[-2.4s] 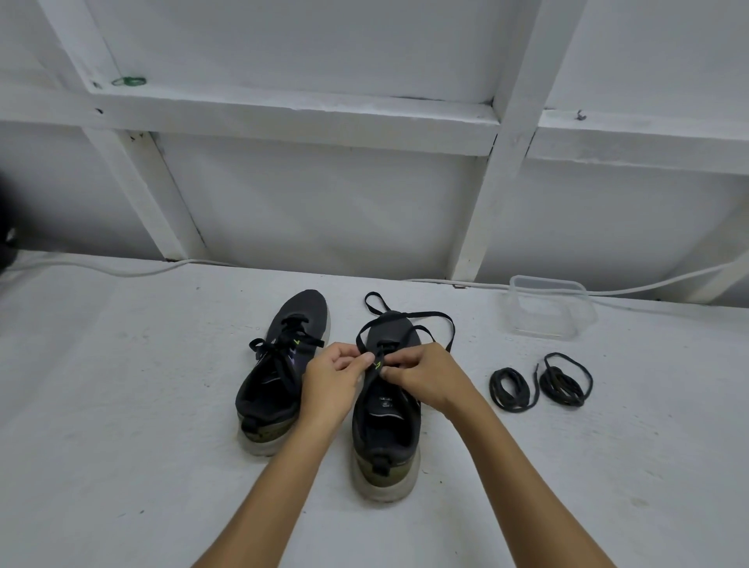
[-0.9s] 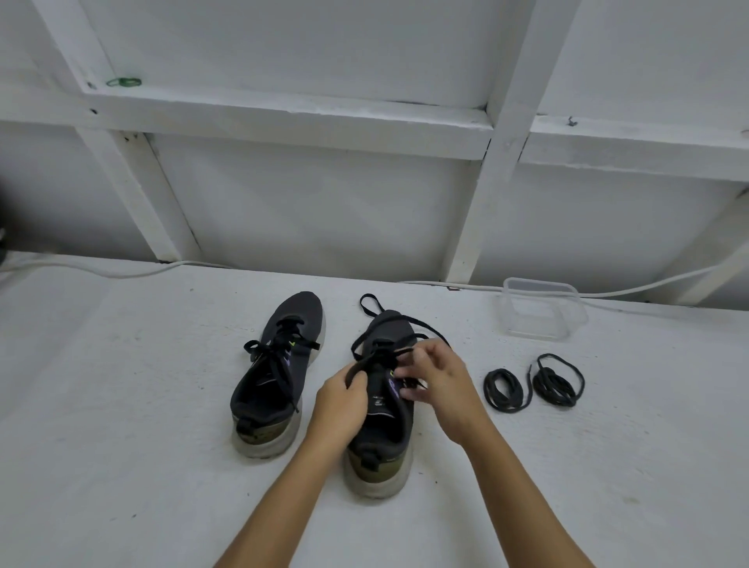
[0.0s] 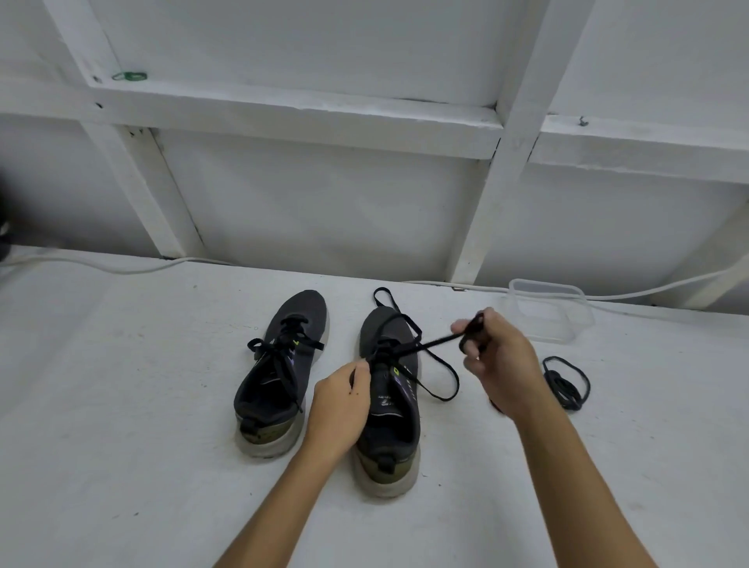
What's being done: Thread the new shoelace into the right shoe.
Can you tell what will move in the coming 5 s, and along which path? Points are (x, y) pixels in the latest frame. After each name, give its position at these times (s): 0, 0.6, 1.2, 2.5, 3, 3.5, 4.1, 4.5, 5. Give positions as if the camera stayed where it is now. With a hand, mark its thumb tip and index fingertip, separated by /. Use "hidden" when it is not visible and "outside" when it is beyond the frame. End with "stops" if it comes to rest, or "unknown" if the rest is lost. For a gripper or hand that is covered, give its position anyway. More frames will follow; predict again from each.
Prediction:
black sneaker with olive heel: (387, 404) (385, 403) (385, 403) (388, 404) (389, 404) (389, 404) (395, 405) (380, 389) (387, 386)
flat black shoelace: (419, 345) (397, 338) (406, 347) (410, 349) (417, 337) (415, 327) (414, 326) (413, 339) (423, 334)
left hand: (360, 362)/(374, 387) (385, 360)/(380, 326) (391, 379)/(373, 340) (397, 384)/(382, 340) (400, 384)/(374, 336) (391, 368)/(399, 333) (417, 368)/(424, 338) (344, 329)/(356, 337) (412, 335)/(412, 338)
right hand: (479, 312)/(469, 325) (399, 372)/(398, 363) (432, 331)/(421, 347) (414, 341)/(419, 366) (440, 315)/(437, 331) (424, 347)/(427, 333) (425, 346)/(425, 347) (456, 350)/(458, 370) (432, 345)/(436, 367)

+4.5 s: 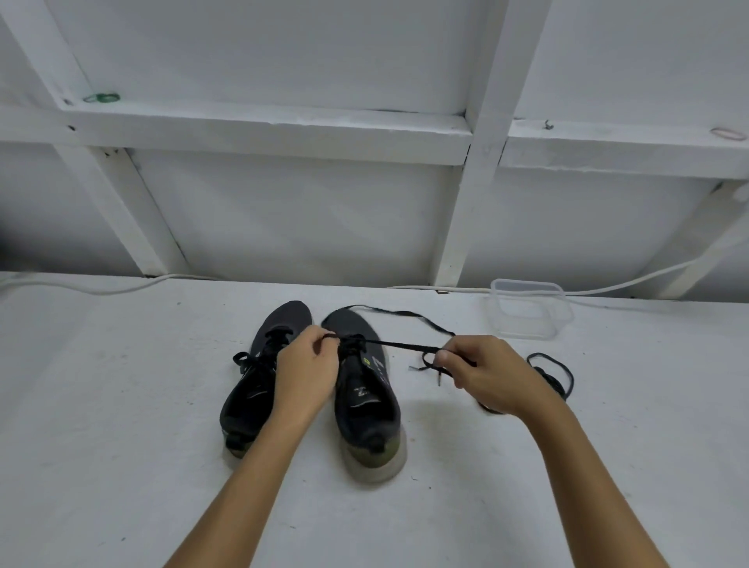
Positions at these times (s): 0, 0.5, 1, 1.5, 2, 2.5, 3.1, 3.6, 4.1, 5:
black sneaker with olive heel: (365, 396) (372, 393) (370, 389) (371, 392) (370, 391) (373, 406) (375, 411) stops
flat black shoelace: (396, 344) (404, 339) (377, 344) (393, 336) (390, 329) (390, 343) (395, 341) (396, 342) (396, 344) (390, 346)
left hand: (327, 338)/(340, 345) (394, 341)/(395, 343) (257, 304)/(259, 309) (394, 361)/(403, 354) (358, 350)/(331, 339) (344, 379)/(341, 398) (375, 373)/(374, 363) (380, 374)/(379, 364) (371, 365)/(377, 372) (341, 354)/(346, 367)
right hand: (439, 352)/(441, 372) (414, 349)/(419, 370) (446, 371)/(442, 384) (404, 354)/(402, 370) (419, 357)/(413, 363) (417, 373)/(412, 377) (394, 367)/(392, 374) (389, 369)/(385, 368) (385, 394)/(387, 369) (399, 351)/(409, 347)

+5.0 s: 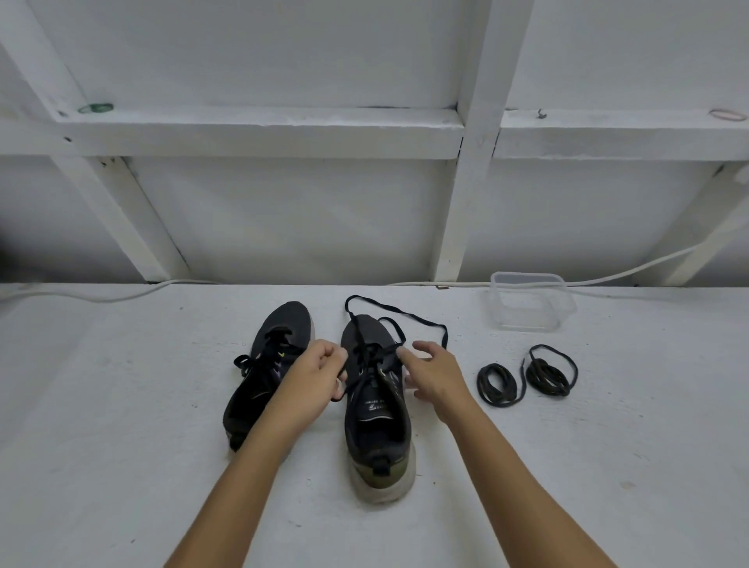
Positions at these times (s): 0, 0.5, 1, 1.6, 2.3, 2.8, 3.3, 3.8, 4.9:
flat black shoelace: (390, 343) (390, 346) (387, 344) (382, 350) (362, 347) (366, 351) (365, 344) (374, 329) (376, 328)
left hand: (341, 352)/(346, 365) (373, 370)/(374, 370) (368, 352)/(370, 361) (374, 371)/(377, 369) (335, 326)/(338, 333) (361, 376)/(351, 391) (367, 328)/(362, 354) (331, 312)/(330, 307) (352, 326)/(343, 349)
right hand: (400, 348)/(409, 344) (388, 375)/(384, 373) (397, 378)/(382, 379) (382, 383)/(377, 377) (392, 378)/(380, 388) (387, 378)/(380, 379) (391, 381)/(383, 378) (414, 319)/(398, 332) (393, 317)/(382, 331)

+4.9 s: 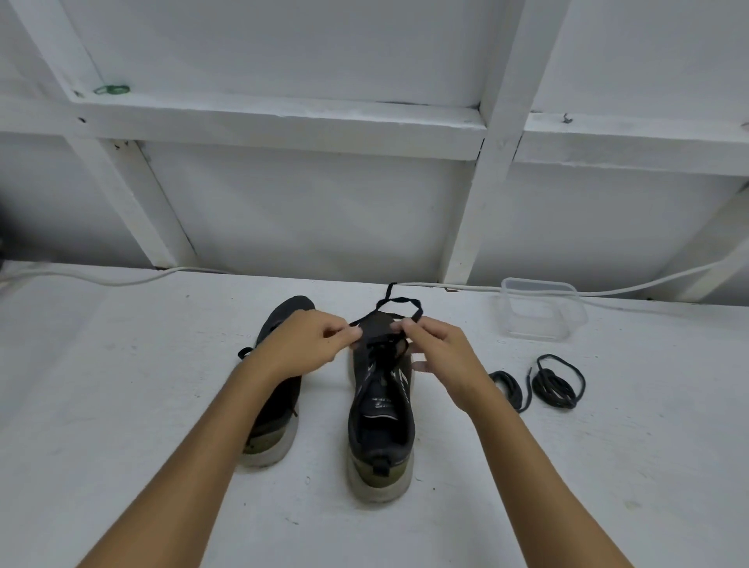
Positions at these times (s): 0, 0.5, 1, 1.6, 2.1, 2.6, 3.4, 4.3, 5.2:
flat black shoelace: (384, 329) (379, 355) (377, 357) (373, 349) (370, 342) (372, 345) (387, 346) (400, 341) (401, 349)
left hand: (360, 326)/(349, 349) (319, 342)/(309, 339) (252, 280)/(253, 283) (327, 285)/(326, 291) (336, 306)/(333, 314) (353, 319)/(354, 329) (329, 341)/(337, 348) (358, 371)/(359, 366) (355, 373)/(364, 368)
right hand: (402, 319)/(390, 333) (453, 358)/(451, 373) (479, 330)/(470, 328) (350, 301)/(342, 288) (369, 306)/(367, 319) (368, 327)/(362, 326) (415, 325)/(420, 323) (370, 382)/(363, 378) (406, 355)/(400, 364)

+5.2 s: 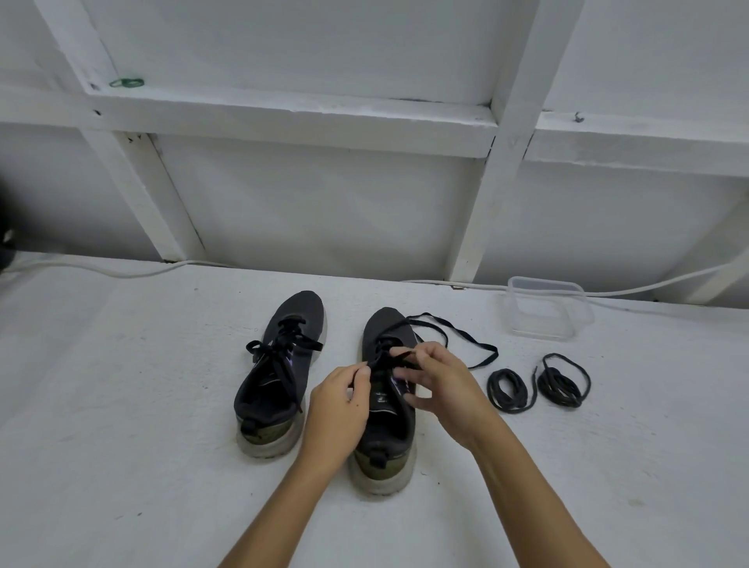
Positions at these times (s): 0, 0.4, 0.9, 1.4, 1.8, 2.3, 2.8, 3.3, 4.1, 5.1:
flat black shoelace: (408, 344) (408, 343) (407, 354) (411, 350) (416, 354) (414, 344) (421, 352) (395, 352) (405, 343) (395, 337)
left hand: (362, 367)/(370, 363) (364, 368)/(374, 364) (368, 371)/(378, 370) (375, 371)/(369, 352) (373, 368)/(370, 353) (373, 367)/(374, 357) (376, 371)/(377, 359) (351, 347)/(337, 333) (404, 356)/(406, 333) (333, 323)/(335, 325)
right hand: (414, 350)/(407, 359) (390, 370)/(399, 385) (419, 338)/(423, 358) (398, 373)/(410, 394) (458, 314)/(457, 336) (446, 311)/(444, 326) (442, 294)/(436, 302) (425, 306)/(423, 287) (414, 334)/(413, 343) (426, 344)/(425, 361)

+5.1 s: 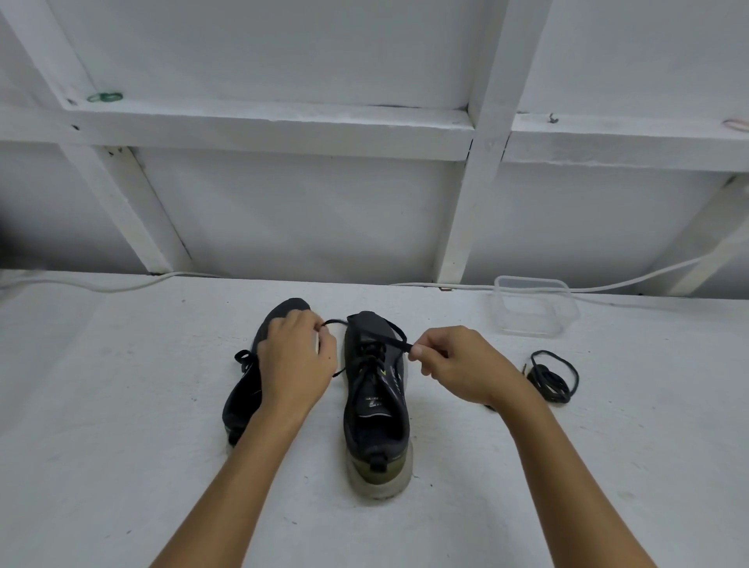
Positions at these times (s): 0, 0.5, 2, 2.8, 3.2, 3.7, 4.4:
flat black shoelace: (382, 341) (387, 337) (384, 342) (386, 345) (387, 346) (405, 358) (375, 359)
left hand: (320, 329)/(322, 331) (362, 319)/(364, 325) (383, 379)/(379, 369) (379, 379)/(382, 383) (373, 372)/(375, 379) (366, 372)/(365, 382) (286, 291)/(294, 299)
right hand: (413, 346)/(412, 364) (407, 332)/(409, 352) (402, 372)/(399, 368) (392, 385)/(387, 385) (395, 390)/(390, 375) (486, 361)/(468, 375) (400, 382)/(388, 402)

